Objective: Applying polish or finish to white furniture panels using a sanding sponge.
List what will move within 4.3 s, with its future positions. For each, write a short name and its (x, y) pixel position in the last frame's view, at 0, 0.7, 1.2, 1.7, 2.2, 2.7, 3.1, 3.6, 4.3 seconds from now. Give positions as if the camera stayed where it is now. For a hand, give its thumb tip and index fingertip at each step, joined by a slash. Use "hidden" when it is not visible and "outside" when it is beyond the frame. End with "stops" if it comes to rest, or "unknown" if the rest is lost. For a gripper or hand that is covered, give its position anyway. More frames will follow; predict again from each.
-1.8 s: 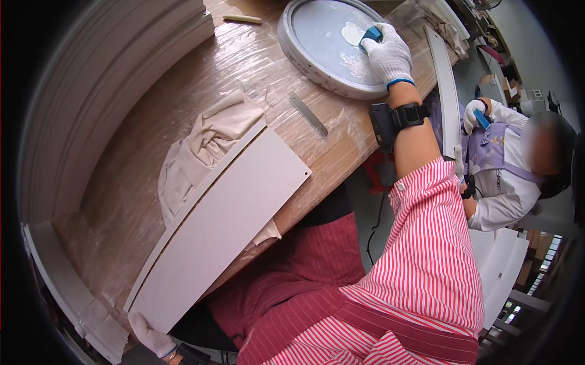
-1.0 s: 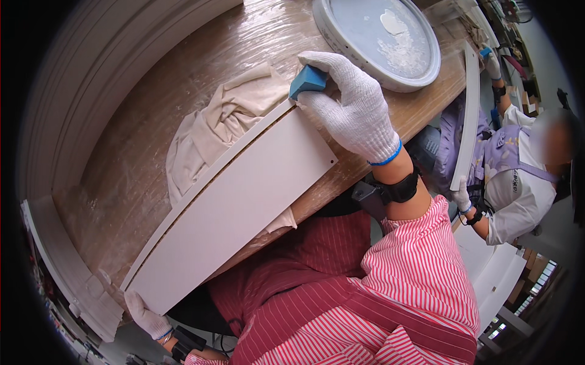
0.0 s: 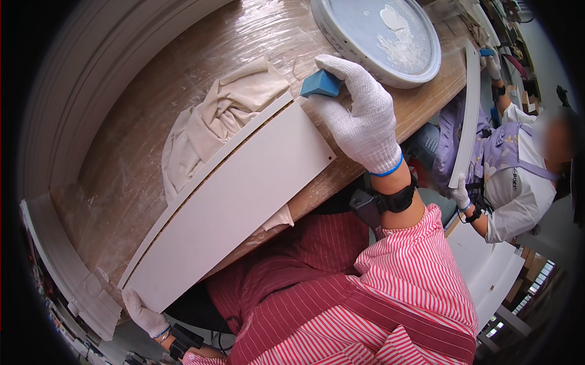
blue sponge block: (321, 84) (397, 62) stops
white grooved panel: (229, 196) (230, 196) (178, 264) hidden hidden (56, 282) (59, 283) (51, 270) (51, 270)
metal scraper blade: (336, 95) (336, 95) (336, 95) (336, 95) (336, 95) (336, 95) (336, 95) (336, 95) (372, 113)
left hand: (127, 291)/(127, 281) (132, 288)/(130, 280) (131, 315)/(122, 291) outside/(117, 347) (112, 364)/(105, 355) (90, 329)/(87, 320) (92, 325)/(86, 328) (99, 311)/(80, 305) unknown
right hand: (317, 100)/(320, 65) (398, 81)/(421, 56) (240, 217)/(212, 197) outside/(107, 355) (113, 353)/(98, 328) (134, 302)/(129, 274) (145, 299)/(139, 270) (177, 256)/(173, 225) (379, 131)/(387, 126)

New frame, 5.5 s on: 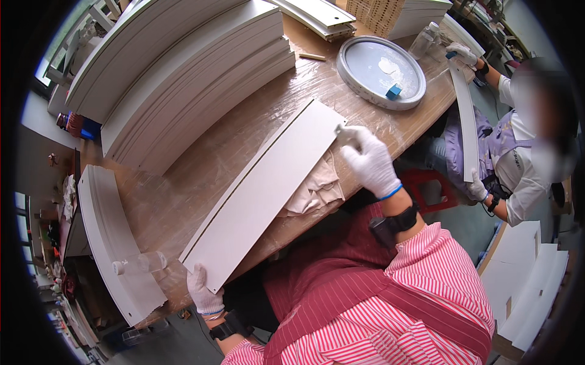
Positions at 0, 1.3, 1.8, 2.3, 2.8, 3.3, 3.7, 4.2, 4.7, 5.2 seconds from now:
white grooved panel: (262, 187) (280, 187) (275, 194) (264, 200) (272, 186) (260, 184) (260, 182) (267, 181) (269, 179) (275, 179)
left hand: (198, 265)/(197, 254) (201, 263)/(193, 253) (206, 257)/(198, 247) (205, 260)/(197, 249) (208, 258)/(189, 250) (193, 252)/(181, 245) (196, 253)/(183, 246) (196, 257)/(186, 251) (197, 256)/(191, 251) (196, 256)/(194, 254)
right hand: (348, 149)/(345, 136) (262, 203)/(250, 189) (247, 209)/(236, 198) (264, 189)/(255, 176) (306, 129)/(306, 121) (303, 131)/(301, 127) (298, 132)/(296, 127) (302, 131)/(301, 123) (306, 127)/(307, 121) (314, 126)/(312, 117)

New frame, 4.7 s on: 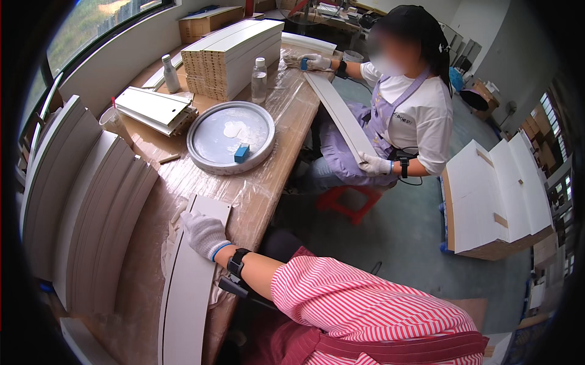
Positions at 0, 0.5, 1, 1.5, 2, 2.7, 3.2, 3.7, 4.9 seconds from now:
white grooved panel: (187, 283) (192, 283) (190, 284) (188, 286) (188, 286) (189, 286) (191, 283) (190, 284) (201, 293)
left hand: outside/(172, 364) outside (174, 356)/(171, 353) (171, 354)/(168, 351) (169, 355)/(165, 351) outside/(169, 362) outside outside outside/(168, 362)
right hand: (190, 225)/(188, 220) (196, 221)/(191, 213) (189, 223)/(186, 217) (189, 222)/(187, 216) (189, 224)/(186, 218) (191, 218)/(189, 213) (192, 218)/(188, 213) (192, 217)/(189, 213) (203, 196)/(202, 189)

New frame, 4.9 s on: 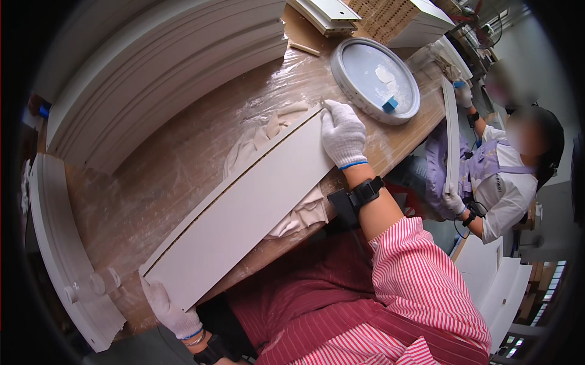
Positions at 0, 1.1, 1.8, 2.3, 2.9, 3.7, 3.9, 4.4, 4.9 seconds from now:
white grooved panel: (242, 206) (213, 243) (199, 255) (204, 246) (219, 231) (246, 199) (247, 196) (243, 190) (246, 190)
metal scraper blade: (323, 103) hidden hidden (172, 274) (144, 258) (304, 160) (328, 146) (307, 181) (282, 222)
left hand: (154, 284)/(147, 266) (135, 290)/(152, 252) (132, 295)/(150, 249) (134, 293)/(150, 248) (133, 292)/(152, 250) (161, 276)/(146, 255) (160, 275)/(145, 256) stops
right hand: (326, 112)/(328, 103) (161, 271)/(150, 263) (192, 294)/(174, 294) (183, 278)/(167, 271) (159, 268)/(150, 259) (355, 141)/(357, 132) (344, 147)/(344, 136) (356, 134)/(359, 128) (226, 306)/(225, 300)

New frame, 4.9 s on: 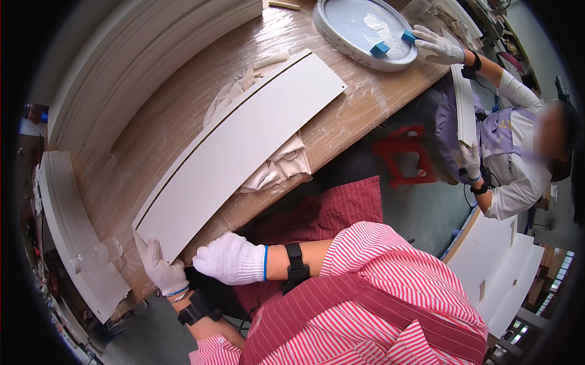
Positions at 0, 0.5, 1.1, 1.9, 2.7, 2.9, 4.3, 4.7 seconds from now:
white grooved panel: (236, 149) (233, 168) (211, 159) (238, 158) (222, 180) (212, 187) (236, 166) (235, 168)
metal scraper blade: (260, 174) (234, 220) (292, 133) (334, 84) (187, 256) (186, 229) (251, 181) (258, 177)
left hand: (152, 239)/(139, 225) (195, 269)/(158, 255) (145, 259)/(149, 246) (154, 255)/(159, 247) (140, 265)/(160, 233) (139, 266)/(159, 229) (163, 254)/(154, 240) (163, 255)/(154, 239)
right hand: (211, 265)/(211, 259) (238, 225)/(234, 223) (304, 144)/(295, 141) (337, 84)/(341, 80) (205, 253)/(205, 251) (204, 231)/(192, 230) (266, 188)/(259, 181) (268, 191)/(259, 179)

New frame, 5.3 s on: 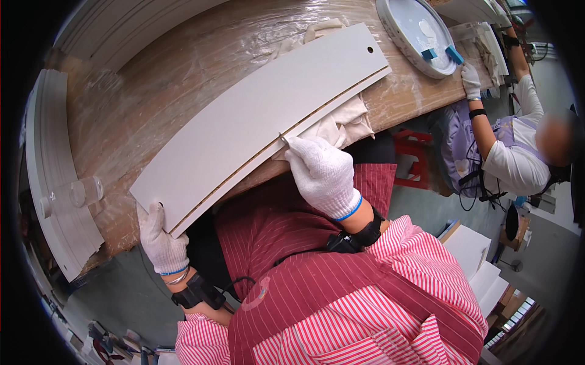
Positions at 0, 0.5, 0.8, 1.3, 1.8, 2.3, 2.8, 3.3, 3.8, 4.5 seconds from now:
white grooved panel: (260, 120) (260, 117) (260, 117) (259, 116) (259, 116) (258, 119) (261, 126) (263, 123) (249, 129) (217, 152)
metal scraper blade: (283, 139) (298, 127) (294, 133) (308, 112) (402, 72) (318, 56) (353, 34) (382, 19) (314, 36) (171, 121)
left hand: (154, 204)/(143, 185) (151, 207)/(142, 188) (152, 207)/(143, 187) (149, 210)/(141, 192) (145, 210)/(138, 194) (146, 216)/(139, 200) (152, 218)/(145, 198) (157, 209)/(151, 188) (140, 202)/(159, 177) (125, 215)/(160, 170)
right hand: (289, 157)/(287, 143) (310, 141)/(310, 128) (304, 146)/(301, 130) (316, 128)/(315, 113) (402, 76)/(403, 74) (331, 71)/(326, 61) (298, 65)/(295, 54) (382, 25)/(385, 24) (162, 196)/(157, 189) (176, 126)/(172, 118)

